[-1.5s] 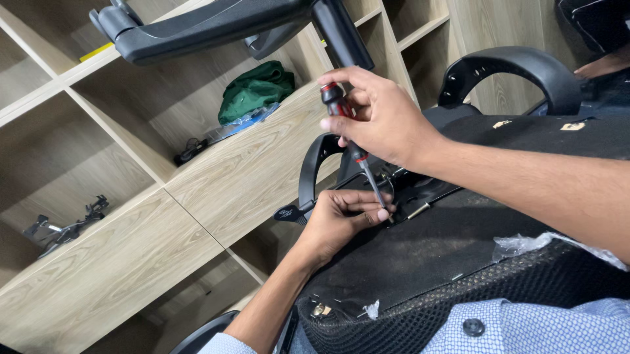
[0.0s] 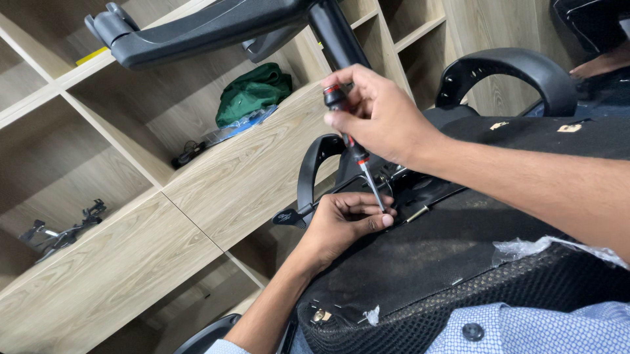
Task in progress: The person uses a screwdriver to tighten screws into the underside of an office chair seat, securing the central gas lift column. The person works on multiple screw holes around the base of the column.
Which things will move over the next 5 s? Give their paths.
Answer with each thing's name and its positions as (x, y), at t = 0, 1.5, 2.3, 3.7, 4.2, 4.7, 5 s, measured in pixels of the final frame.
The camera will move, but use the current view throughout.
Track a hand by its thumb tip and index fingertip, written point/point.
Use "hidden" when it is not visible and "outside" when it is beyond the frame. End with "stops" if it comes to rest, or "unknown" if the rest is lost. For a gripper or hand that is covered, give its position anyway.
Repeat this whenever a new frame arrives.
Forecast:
right hand: (326, 118)/(323, 89) (332, 117)/(329, 92) (328, 112)/(332, 88) (314, 132)/(313, 97) (326, 117)/(324, 92) (329, 109)/(316, 95) (327, 124)/(329, 94)

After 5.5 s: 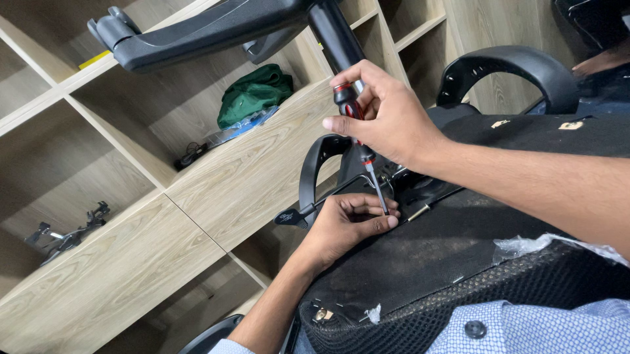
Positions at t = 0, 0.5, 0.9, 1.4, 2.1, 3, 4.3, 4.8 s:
right hand: (330, 122)/(335, 91) (326, 127)/(327, 97) (326, 118)/(324, 91) (329, 119)/(327, 92) (324, 118)/(333, 92) (323, 132)/(329, 98) (329, 117)/(318, 96) (335, 111)/(326, 90)

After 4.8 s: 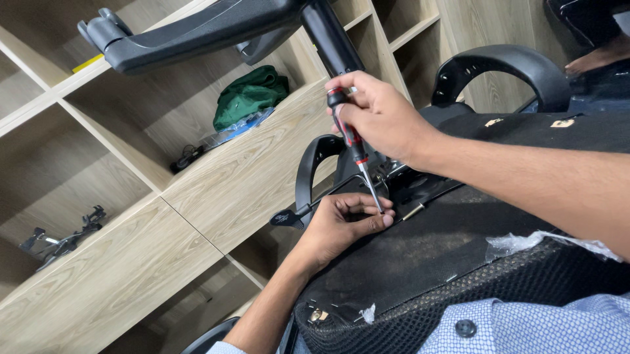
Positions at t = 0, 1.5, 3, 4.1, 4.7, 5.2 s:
right hand: (332, 110)/(322, 88) (328, 118)/(318, 92) (321, 123)/(318, 95) (327, 119)/(317, 90) (332, 121)/(340, 89) (329, 124)/(336, 95)

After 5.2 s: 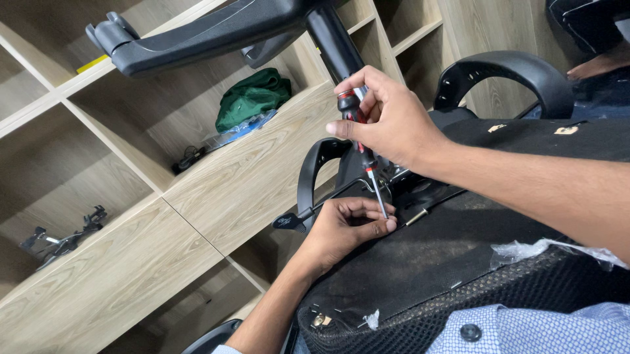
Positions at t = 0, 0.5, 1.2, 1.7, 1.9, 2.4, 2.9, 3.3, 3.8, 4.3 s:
right hand: (333, 128)/(339, 99) (335, 128)/(332, 100) (329, 122)/(322, 98) (326, 124)/(326, 98) (330, 125)/(323, 99) (325, 130)/(319, 100) (326, 135)/(322, 106) (327, 129)/(320, 103) stops

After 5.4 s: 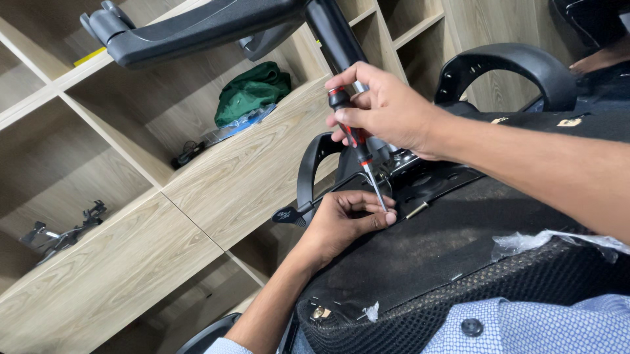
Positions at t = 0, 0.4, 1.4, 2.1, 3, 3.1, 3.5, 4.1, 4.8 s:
red and black screwdriver: (361, 151) (365, 151) (364, 155) (363, 155) (423, 109) (428, 108) (501, 112) (506, 97) (506, 92)
metal screw: (417, 209) (417, 209) (417, 209) (417, 209) (417, 209) (417, 209) (444, 191) (479, 165) (487, 167)
left hand: (391, 220)/(393, 208) (392, 220)/(394, 208) (391, 223)/(394, 211) (393, 222)/(395, 210) (386, 207)/(389, 198) (389, 206)/(392, 196) (424, 210)/(426, 200) (471, 155)/(473, 149) (496, 156)/(495, 150)
right hand: (337, 112)/(329, 92) (336, 125)/(341, 95) (335, 119)/(330, 98) (339, 120)/(338, 99) (388, 57)/(386, 41) (393, 50)/(389, 39) (453, 92)/(462, 108) (468, 47)/(468, 61) (473, 30)/(470, 43)

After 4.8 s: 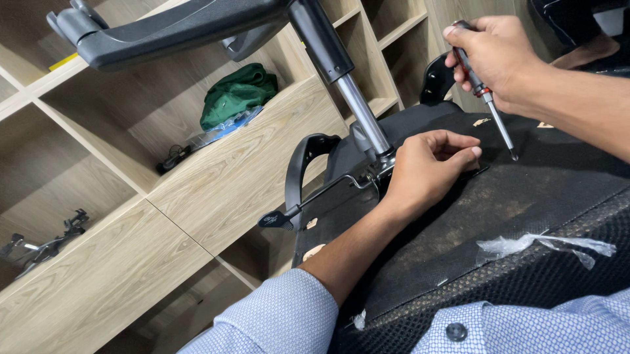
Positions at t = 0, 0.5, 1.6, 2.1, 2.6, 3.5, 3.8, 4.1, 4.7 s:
red and black screwdriver: (482, 90) (471, 89) (435, 79) (452, 77) (462, 89) (444, 94) (446, 92) (445, 95) (430, 92)
metal screw: (467, 164) (472, 165) hidden hidden (462, 159) (449, 170) (460, 175) stops
left hand: (474, 153)/(474, 147) (460, 160)/(453, 157) (468, 161)/(456, 157) (469, 159)/(458, 153) (458, 151)/(443, 155) (440, 162)/(436, 162) (453, 167)/(449, 161) (456, 169)/(449, 165) (459, 174)/(452, 163)
right hand: (448, 31)/(447, 43) (435, 29)/(433, 30) (409, 14)/(405, 27) (428, 10)/(423, 29) (432, 21)/(431, 31) (415, 25)/(414, 39) (418, 24)/(414, 36) (419, 24)/(414, 38) (398, 20)/(394, 36)

